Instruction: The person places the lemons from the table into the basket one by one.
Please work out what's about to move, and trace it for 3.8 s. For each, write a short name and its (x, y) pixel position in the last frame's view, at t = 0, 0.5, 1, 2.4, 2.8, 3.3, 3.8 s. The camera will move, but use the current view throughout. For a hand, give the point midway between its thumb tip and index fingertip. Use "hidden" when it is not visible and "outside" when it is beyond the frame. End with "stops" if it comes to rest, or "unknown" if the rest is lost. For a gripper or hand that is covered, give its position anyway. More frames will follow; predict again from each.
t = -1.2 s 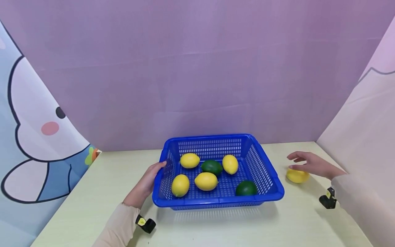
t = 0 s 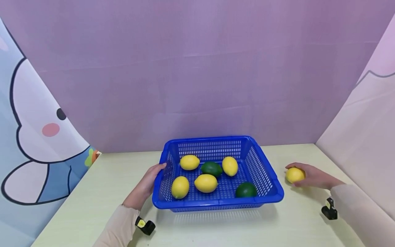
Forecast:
yellow lemon: (296, 176) (296, 175) (296, 173) (289, 156) (283, 150) (272, 144) (255, 138)
right hand: (288, 177) (288, 177) (289, 174) (280, 158) (275, 153) (264, 146) (246, 141)

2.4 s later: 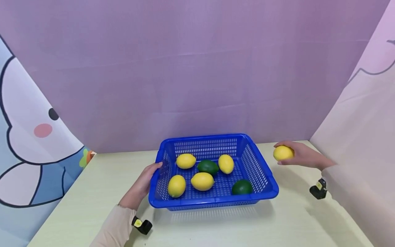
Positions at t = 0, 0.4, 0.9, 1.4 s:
yellow lemon: (283, 154) (278, 148) (268, 142) (250, 136)
right hand: (275, 156) (270, 150) (259, 144) (242, 139)

